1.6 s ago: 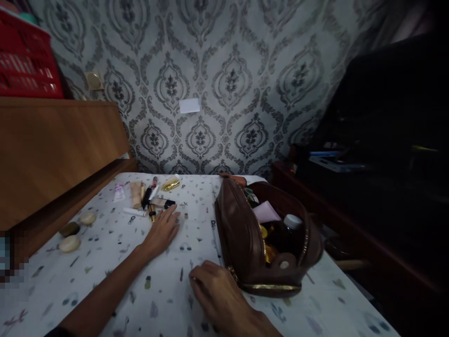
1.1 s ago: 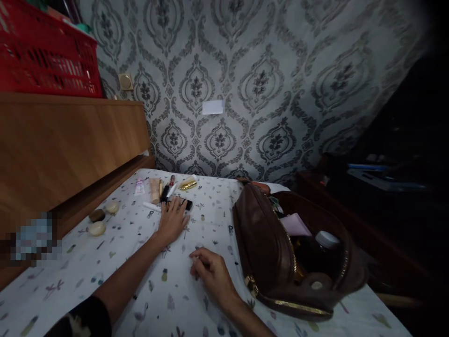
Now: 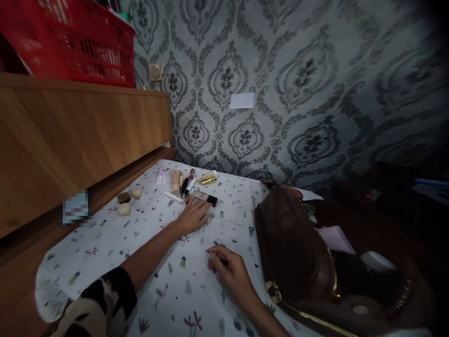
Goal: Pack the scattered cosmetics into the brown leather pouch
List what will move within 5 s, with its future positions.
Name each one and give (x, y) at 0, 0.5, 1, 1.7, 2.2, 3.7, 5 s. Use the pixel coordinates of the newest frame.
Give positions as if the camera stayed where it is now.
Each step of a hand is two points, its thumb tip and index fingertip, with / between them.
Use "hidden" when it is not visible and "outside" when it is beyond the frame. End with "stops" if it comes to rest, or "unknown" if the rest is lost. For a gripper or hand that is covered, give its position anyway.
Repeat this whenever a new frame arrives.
cream makeup sponge: (136, 193) hidden hidden (158, 205) (162, 206) stops
dark brown makeup sponge: (123, 198) (123, 198) (123, 198) (123, 198) hidden (150, 213) (192, 221)
left hand: (209, 214)/(213, 207) (160, 190)/(154, 181) (153, 188)/(147, 193) (159, 189)/(156, 202) (138, 187)/(132, 189) (156, 189)/(151, 203) (191, 210)/(193, 217)
right hand: (209, 252)/(204, 256) (210, 254)/(205, 258) (210, 254)/(206, 259) (210, 255)/(206, 258) (210, 255)/(206, 258) (209, 253)/(205, 257) (227, 248)/(226, 240)

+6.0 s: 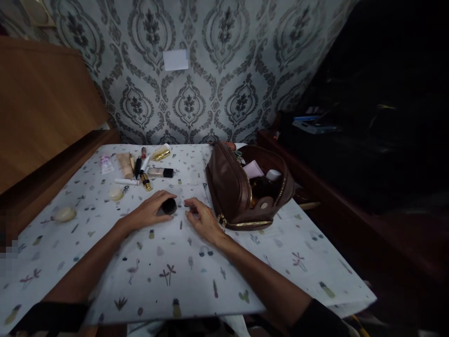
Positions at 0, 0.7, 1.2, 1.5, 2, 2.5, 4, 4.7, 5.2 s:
dark brown makeup sponge: (168, 206) (181, 212) (182, 213) (183, 214) (185, 216) (185, 216) (202, 210) (256, 170) hidden
brown leather pouch: (248, 186) (248, 186) (248, 186) (248, 186) (248, 186) (243, 194) (247, 191) stops
left hand: (172, 215)/(177, 198) (186, 214)/(186, 208) (188, 218)/(184, 210) (185, 217)/(184, 203) (237, 162)/(238, 160) (256, 174)/(256, 174) (242, 168)/(241, 166) (238, 169)/(243, 165) (238, 167)/(240, 166)
right hand: (187, 213)/(183, 203) (179, 222)/(183, 212) (180, 224)/(182, 213) (177, 226)/(178, 208) (180, 228)/(183, 211) (180, 227)/(186, 212) (199, 222)/(200, 202) (253, 177)/(252, 166) (246, 176)/(239, 170)

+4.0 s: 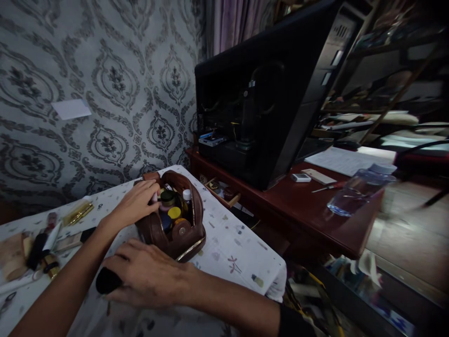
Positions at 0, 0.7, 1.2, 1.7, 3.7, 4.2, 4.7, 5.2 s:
dark brown makeup sponge: (108, 281) (164, 200) hidden hidden hidden hidden hidden hidden
left hand: (157, 201)/(156, 199) (155, 202)/(158, 197) (153, 201)/(154, 200) (153, 202)/(154, 198) (155, 200)/(152, 200) (158, 198)/(163, 191) (159, 197)/(163, 190) (159, 197)/(163, 185)
right hand: (100, 304)/(106, 270) (164, 208)/(160, 197) (165, 206)/(160, 202) (164, 204)/(160, 202) unknown

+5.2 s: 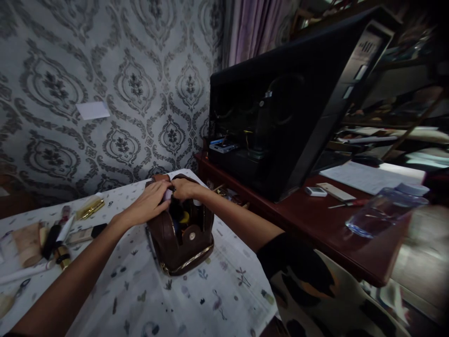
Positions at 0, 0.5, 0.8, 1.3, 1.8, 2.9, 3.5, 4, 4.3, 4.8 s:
cream makeup sponge: hidden outside outside (20, 307) (54, 305) (100, 279) (112, 281) (114, 279) (112, 282) (110, 281)
left hand: (170, 199)/(174, 188) (164, 199)/(165, 185) (129, 228)/(127, 212) (41, 271)/(16, 266) (56, 296)/(64, 267) (88, 247)/(113, 236) (101, 236)/(123, 236) (119, 229)/(127, 228) (158, 200)/(163, 192) (181, 211)/(183, 207)

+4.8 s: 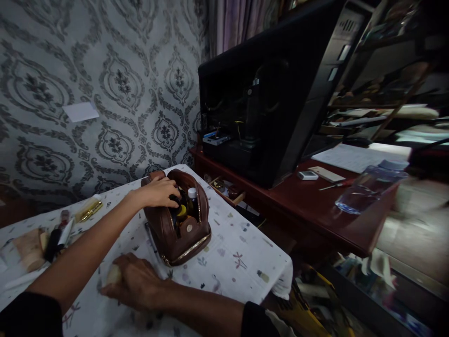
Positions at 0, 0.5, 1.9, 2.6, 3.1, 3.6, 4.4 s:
cream makeup sponge: (114, 275) (106, 284) (178, 195) hidden hidden hidden (182, 212)
left hand: (178, 205)/(179, 201) (177, 209)/(178, 201) (173, 206)/(176, 194) (172, 206)/(173, 197) (171, 206)/(173, 200) (170, 205)/(173, 201) (177, 193)/(181, 187)
right hand: (91, 298)/(111, 265) (97, 312)/(108, 270) (180, 201)/(175, 188) (182, 209)/(181, 201) (184, 207)/(182, 206) (182, 208)/(182, 206) (185, 184)/(178, 183)

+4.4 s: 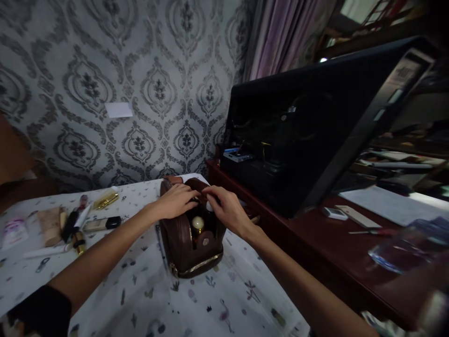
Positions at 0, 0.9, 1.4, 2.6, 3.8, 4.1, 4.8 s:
black and gold lipstick: (79, 242) (79, 242) (79, 242) (56, 251) (62, 255) (3, 281) hidden
black cosmetic tube: (69, 226) (69, 226) (69, 226) (58, 226) (56, 237) (56, 237) hidden
beige cosmetic tube: (50, 227) (50, 227) (33, 220) (28, 230) stops
left hand: (197, 203)/(201, 196) (107, 217)/(103, 205) (39, 241)/(45, 233) (37, 253)/(54, 242) (58, 265)/(62, 256) outside unknown
right hand: (209, 195)/(201, 193) (199, 211)/(195, 204) (166, 248)/(155, 244) (119, 286)/(110, 295) (115, 290)/(107, 299) (114, 291)/(106, 300) (117, 291)/(110, 302)

